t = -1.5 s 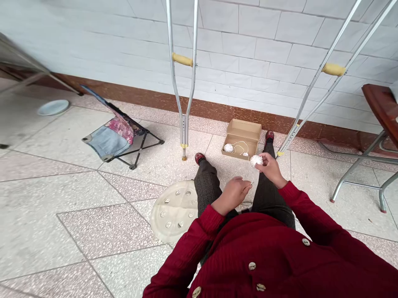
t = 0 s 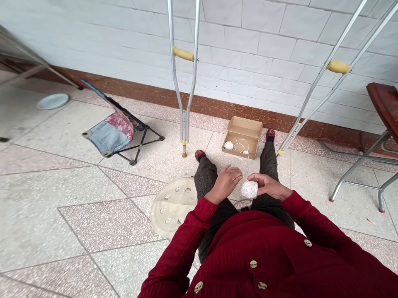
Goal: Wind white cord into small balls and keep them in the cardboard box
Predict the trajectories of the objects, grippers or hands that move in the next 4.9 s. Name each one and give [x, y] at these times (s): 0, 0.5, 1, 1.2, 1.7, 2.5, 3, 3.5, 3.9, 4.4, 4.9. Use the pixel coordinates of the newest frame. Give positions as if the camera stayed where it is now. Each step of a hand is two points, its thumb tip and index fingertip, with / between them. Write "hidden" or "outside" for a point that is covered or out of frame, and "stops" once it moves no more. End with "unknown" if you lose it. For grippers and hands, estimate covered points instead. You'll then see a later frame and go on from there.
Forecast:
white cord ball: [249, 190] [262, 172] [262, 164] [250, 189] [261, 163] [261, 174] [256, 176] [255, 177] [270, 166] [283, 156] [290, 160]
left hand: [242, 177]/[244, 180] [250, 179]/[252, 186] [252, 193]/[246, 202] [247, 181]/[244, 190] [251, 193]/[247, 204] [247, 184]/[246, 194] [248, 187]/[249, 190] [247, 182]/[250, 184] [233, 174]/[237, 176] [225, 170]/[228, 171] [219, 167]/[223, 166]
right hand: [255, 194]/[248, 182] [266, 175]/[260, 166] [262, 169]/[265, 161] [255, 194]/[251, 184] [264, 166]/[261, 158] [267, 179]/[260, 167] [257, 182]/[255, 173] [261, 184]/[253, 167] [275, 172]/[269, 156] [287, 161]/[282, 148] [291, 166]/[286, 149]

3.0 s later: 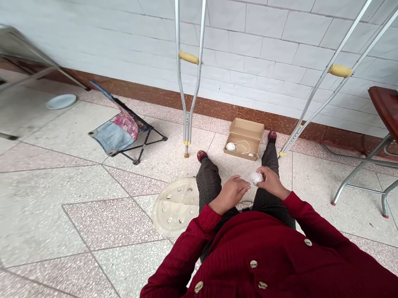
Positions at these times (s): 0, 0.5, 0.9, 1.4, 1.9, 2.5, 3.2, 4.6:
white cord ball: [257, 177] [256, 177] [272, 167] [284, 157] [291, 160] [271, 157] [262, 175] [260, 178]
left hand: [249, 187]/[250, 190] [248, 182]/[251, 185] [234, 174]/[238, 177] [226, 171]/[230, 171] [220, 167]/[224, 166] [259, 185]/[258, 196] [252, 181]/[252, 190] [248, 179]/[251, 184]
right hand: [258, 183]/[256, 174] [262, 184]/[254, 168] [276, 172]/[270, 157] [288, 162]/[283, 149] [292, 167]/[287, 150] [270, 163]/[273, 152] [268, 181]/[262, 167] [266, 183]/[260, 173]

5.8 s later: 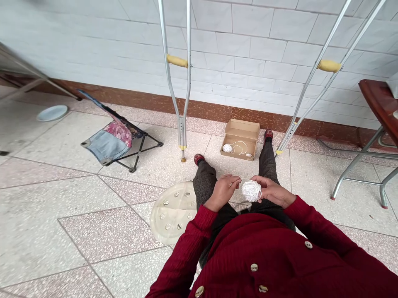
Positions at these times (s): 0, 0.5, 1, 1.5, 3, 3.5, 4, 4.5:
white cord ball: [251, 190] [252, 197] [254, 206] [261, 176] [248, 199] [257, 165] [252, 192] [251, 186]
left hand: [240, 180]/[239, 189] [241, 198]/[244, 203] [246, 205]/[248, 208] [254, 202]/[251, 211] [244, 186]/[244, 194] [248, 194]/[245, 205] [245, 183]/[245, 190] [245, 191]/[243, 199]
right hand: [257, 197]/[251, 184] [257, 203]/[253, 191] [259, 212]/[255, 200] [261, 181]/[264, 174] [253, 206]/[248, 194] [256, 172]/[261, 164] [257, 199]/[252, 185] [251, 192]/[253, 182]

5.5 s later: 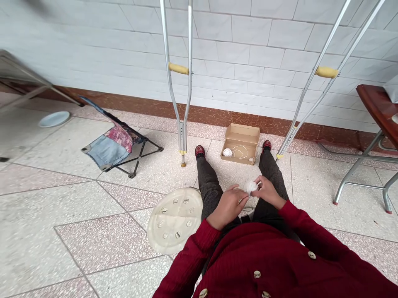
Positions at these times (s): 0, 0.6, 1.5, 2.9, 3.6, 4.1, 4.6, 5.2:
white cord ball: [252, 188] [252, 185] [255, 184] [249, 193] [254, 178] [253, 191] stops
left hand: [248, 197]/[247, 203] [245, 196]/[243, 205] [246, 194]/[245, 203] [246, 188]/[245, 193] [249, 199]/[245, 209] [244, 186]/[245, 193] [249, 196]/[246, 206] [247, 196]/[247, 204]
right hand: [251, 193]/[255, 184] [258, 190]/[252, 176] [258, 186]/[255, 180] [251, 200]/[249, 188] [252, 184]/[258, 175] [259, 196]/[253, 186] [253, 195]/[255, 185] [257, 197]/[251, 182]

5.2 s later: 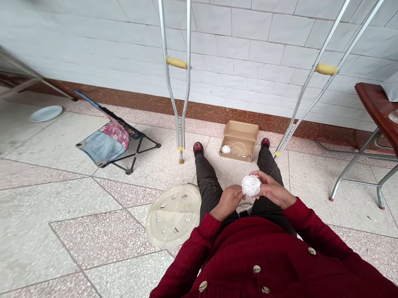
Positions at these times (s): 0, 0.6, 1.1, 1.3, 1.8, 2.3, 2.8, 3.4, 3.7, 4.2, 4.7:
white cord ball: [251, 185] [264, 168] [250, 176] [251, 175] [258, 163] [244, 197] [259, 162] [254, 180] [259, 165] [246, 204] [259, 165]
left hand: [245, 192]/[245, 200] [237, 185]/[239, 194] [246, 180]/[249, 169] [249, 182]/[252, 186] [246, 196]/[243, 210] [238, 181]/[239, 190] [246, 194]/[242, 205] [243, 189]/[242, 199] [247, 193]/[246, 199] [241, 188]/[241, 194] [248, 202]/[242, 214]
right hand: [256, 192]/[250, 177] [269, 170]/[264, 162] [254, 181]/[251, 168] [255, 181]/[253, 169] [260, 167]/[262, 159] [249, 203]/[243, 189] [259, 168]/[263, 159] [257, 185]/[254, 173] [260, 167]/[261, 161] [253, 211]/[244, 197] [258, 171]/[263, 163]

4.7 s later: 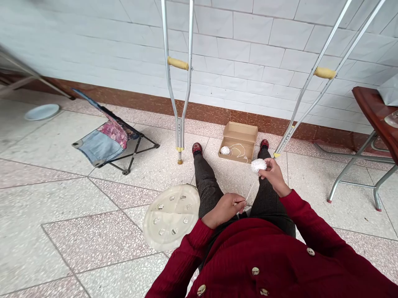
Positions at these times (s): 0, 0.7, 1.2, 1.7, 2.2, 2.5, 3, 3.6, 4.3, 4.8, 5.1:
white cord ball: [259, 166] [250, 183] [249, 184] [245, 189] [246, 188] [246, 198] [252, 178] [252, 182] [242, 201] [257, 165] [242, 202]
left hand: [247, 203]/[242, 214] [244, 194]/[243, 204] [244, 195]/[238, 205] [239, 189]/[240, 195] [241, 194]/[239, 200] [238, 185]/[239, 193] [246, 205]/[239, 214] [241, 194]/[240, 203] [239, 186]/[237, 195] [243, 201]/[239, 211] [236, 185]/[235, 194]
right hand: [258, 172]/[263, 164] [254, 190]/[249, 173] [248, 192]/[248, 179] [250, 196]/[246, 181] [244, 195]/[246, 185] [252, 203]/[246, 190] [251, 184]/[255, 174] [256, 188]/[252, 174] [248, 208]/[241, 193] [256, 170]/[261, 164] [248, 206]/[243, 194]

